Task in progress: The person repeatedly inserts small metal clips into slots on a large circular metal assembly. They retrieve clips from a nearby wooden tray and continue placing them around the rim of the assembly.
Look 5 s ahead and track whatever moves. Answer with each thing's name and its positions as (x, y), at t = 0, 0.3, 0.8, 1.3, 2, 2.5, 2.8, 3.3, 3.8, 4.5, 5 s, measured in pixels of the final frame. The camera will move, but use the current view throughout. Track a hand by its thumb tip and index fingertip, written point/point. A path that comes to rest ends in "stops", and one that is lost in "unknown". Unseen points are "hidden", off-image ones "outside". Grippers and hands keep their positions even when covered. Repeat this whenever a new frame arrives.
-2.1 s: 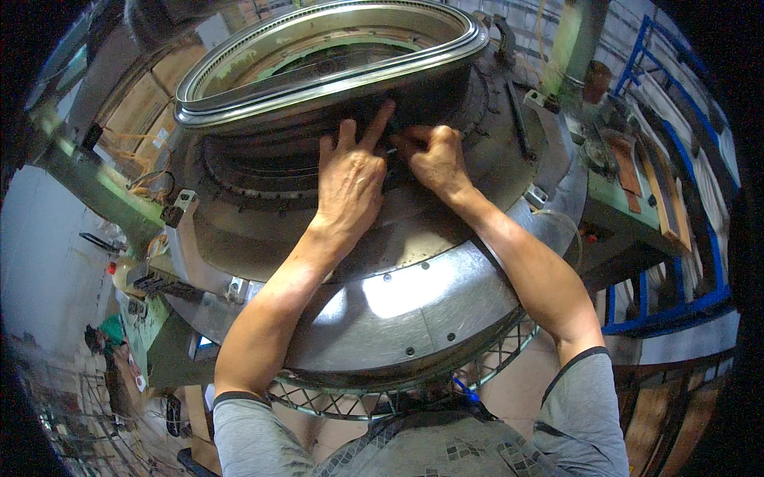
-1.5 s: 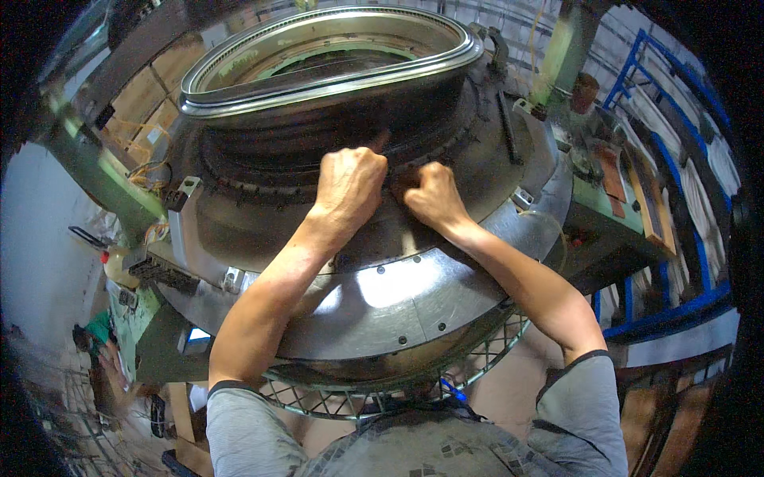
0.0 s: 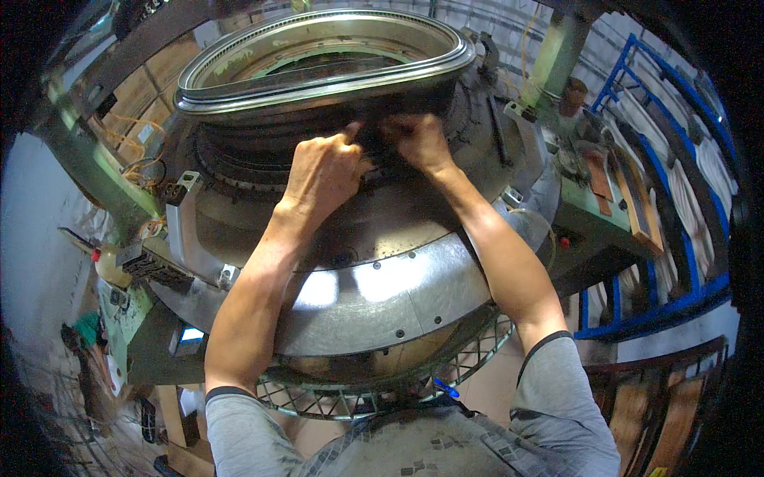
bunch of thin silver metal clips: hidden hidden hidden hidden hidden hidden hidden hidden (640, 223) (651, 219) (602, 289)
left hand: (362, 165)/(349, 159) (358, 166)/(367, 132) (339, 170)/(357, 130) (527, 256)/(538, 231) (610, 255)/(617, 241) (611, 237)/(615, 224) (619, 237)/(623, 225) (618, 242)/(622, 232) (619, 244)/(623, 234) (656, 250)/(645, 219) (600, 300)/(591, 282)
right hand: (378, 129)/(377, 124) (382, 143)/(393, 140) (429, 209)/(433, 204) (652, 226)/(650, 229) (650, 222)/(648, 217) (647, 237)/(646, 235) (645, 237)/(647, 233) (642, 237)/(644, 229) (644, 229)/(647, 225) (657, 236)/(658, 228) (607, 274)/(606, 257)

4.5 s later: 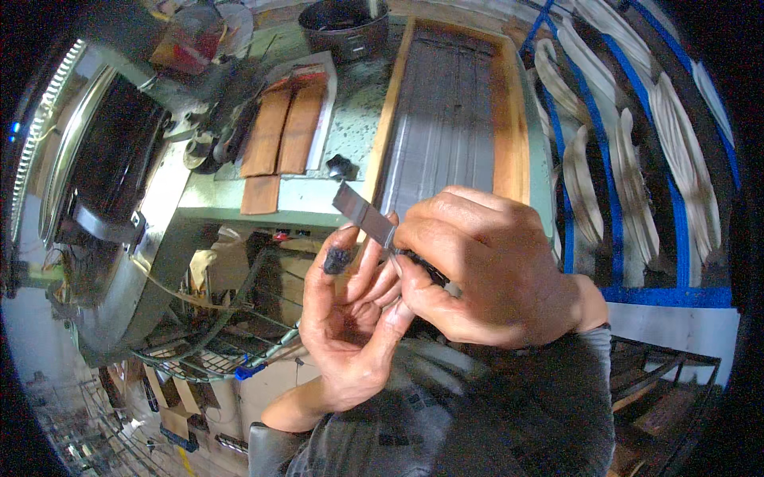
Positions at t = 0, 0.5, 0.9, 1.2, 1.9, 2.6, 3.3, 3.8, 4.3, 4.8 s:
bunch of thin silver metal clips: (368, 218) (248, 345) (216, 372) (199, 370) (179, 363) (177, 365) (187, 376) (184, 376) (181, 367) (182, 364)
left hand: (403, 305)/(331, 225) (264, 355)/(252, 326) (223, 374)/(219, 355) (203, 365)/(194, 347) (175, 353)/(172, 337) (184, 372)/(181, 354) (188, 386)/(191, 375) (182, 385)/(188, 374) (180, 380)/(183, 366) (184, 375)/(187, 360)
right hand: (418, 266)/(415, 245) (240, 330)/(235, 305) (197, 352)/(198, 335) (176, 346)/(176, 329) (162, 341)/(167, 338) (161, 346)/(168, 345) (179, 366)/(182, 363) (178, 365)/(183, 363) (180, 359)/(185, 361) (178, 359)/(181, 355)

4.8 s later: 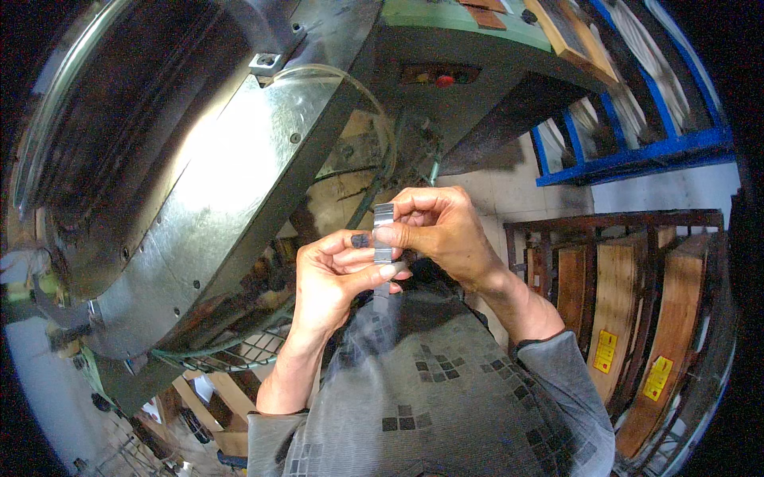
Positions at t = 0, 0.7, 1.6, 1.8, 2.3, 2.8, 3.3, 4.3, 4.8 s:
bunch of thin silver metal clips: (383, 244) (379, 244) (329, 280) (300, 289) (299, 282) (319, 268) (315, 271) (348, 260) (352, 268)
left hand: (389, 266)/(384, 238) (381, 269)/(379, 242) (344, 295)/(334, 274) (314, 297)/(308, 280) (309, 287)/(298, 265) (339, 287)/(326, 266) (327, 295)/(327, 241) (363, 277)/(347, 252) (362, 278)/(355, 249)
right hand: (381, 233)/(381, 228) (379, 223)/(384, 219) (310, 268)/(313, 266) (297, 284)/(286, 275) (280, 270)/(278, 267) (329, 212)/(303, 261) (323, 226)/(312, 253) (336, 233)/(323, 245) (335, 254)/(326, 245)

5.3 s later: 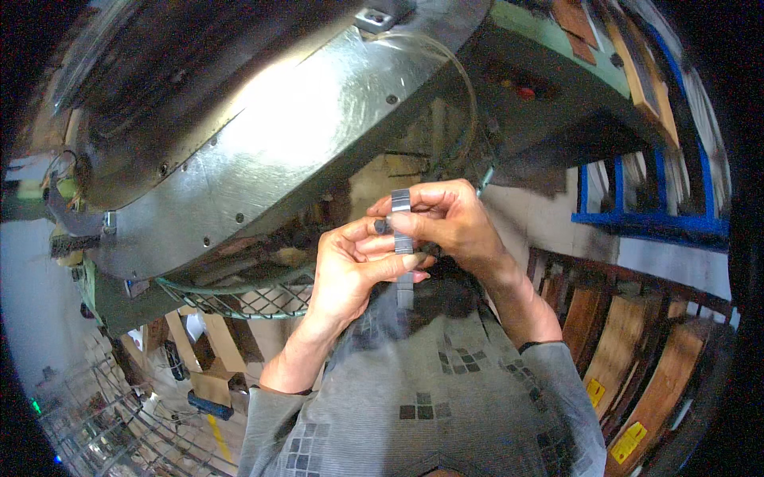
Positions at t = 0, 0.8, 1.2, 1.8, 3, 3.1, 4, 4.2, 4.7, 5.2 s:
bunch of thin silver metal clips: (403, 242) (280, 142) (306, 123) (196, 28) (177, 28) (176, 27) (199, 5) stops
left hand: (409, 256)/(405, 223) (288, 205)/(264, 147) (300, 209)/(286, 153) (191, 23)/(189, 23) (188, 32)/(179, 26) (189, 33)/(179, 25) (208, 57)/(199, 27) (210, 56)/(200, 29) stops
right hand: (395, 222)/(384, 213) (309, 186)/(308, 183) (344, 156)/(338, 136) (237, 46)/(236, 34) (209, 38)/(210, 37) (208, 38)/(209, 38) (215, 21)/(218, 22) stops

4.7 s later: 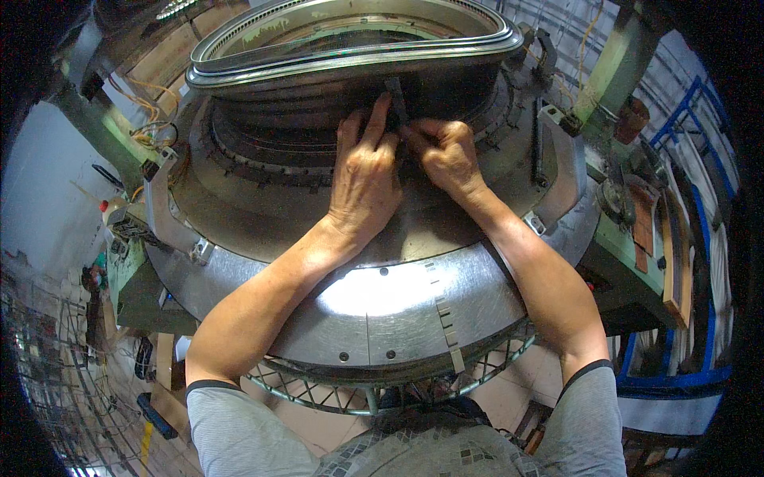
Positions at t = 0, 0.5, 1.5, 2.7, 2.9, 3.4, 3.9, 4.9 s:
left hand: (387, 164)/(397, 137) (388, 165)/(393, 141) (385, 167)/(393, 138) (382, 169)/(392, 135) (381, 169)/(392, 134) (381, 168)/(400, 124) (383, 167)/(394, 132) (376, 161)/(365, 173)
right hand: (404, 132)/(401, 132) (403, 132)/(402, 130) (407, 133)/(407, 130) (406, 132)/(407, 128) (405, 131)/(407, 129) (405, 130)/(407, 128) (405, 128)/(407, 124) (420, 182)/(419, 186)

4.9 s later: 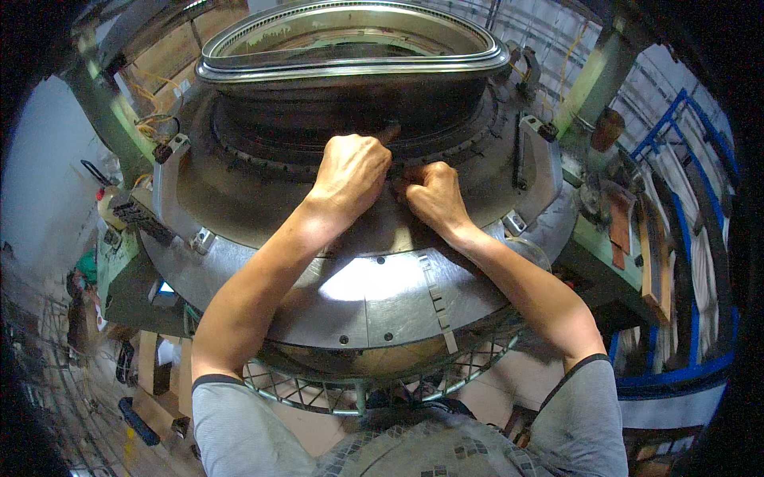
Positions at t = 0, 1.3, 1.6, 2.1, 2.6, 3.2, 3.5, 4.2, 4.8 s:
thin silver metal clip strip: (438, 302) (438, 302) (438, 302) (438, 302) (438, 302) (440, 296) (435, 229) (390, 121) (408, 112)
left hand: (373, 163)/(363, 173) (349, 140)/(361, 126) (377, 135)/(363, 127) (367, 142)/(359, 132) (357, 139)/(402, 119) (418, 329)/(438, 303) (412, 211)/(410, 192) (399, 136)/(394, 124) (395, 158)/(408, 123)
right hand: (412, 184)/(410, 188) (394, 106)/(412, 106) (399, 104)/(388, 102) (400, 102)/(387, 92) (450, 216)/(448, 217) (455, 324)/(458, 309) (459, 271)/(458, 251) (400, 152)/(396, 156) (418, 142)/(410, 136)

